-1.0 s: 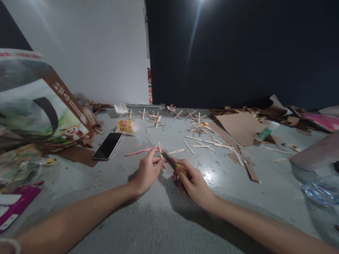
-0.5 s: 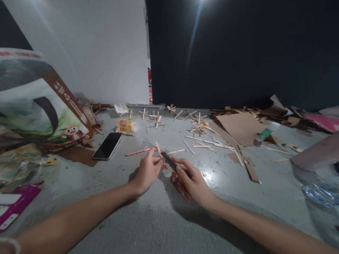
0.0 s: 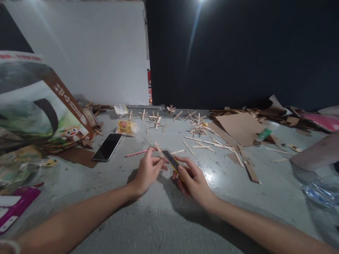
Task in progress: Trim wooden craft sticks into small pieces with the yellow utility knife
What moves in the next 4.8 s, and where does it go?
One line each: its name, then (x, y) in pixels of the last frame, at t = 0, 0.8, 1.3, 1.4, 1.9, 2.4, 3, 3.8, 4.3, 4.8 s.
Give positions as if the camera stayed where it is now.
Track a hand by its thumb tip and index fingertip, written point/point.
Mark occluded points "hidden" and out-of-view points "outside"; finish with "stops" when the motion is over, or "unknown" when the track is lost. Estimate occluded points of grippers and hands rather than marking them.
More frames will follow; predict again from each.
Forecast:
left hand: (166, 158)/(160, 154) (166, 157)/(159, 156) (164, 157)/(158, 159) (164, 157)/(158, 159) (165, 157)/(159, 157) (166, 158)/(160, 156) (166, 158)/(160, 155) (163, 152)/(159, 156) stops

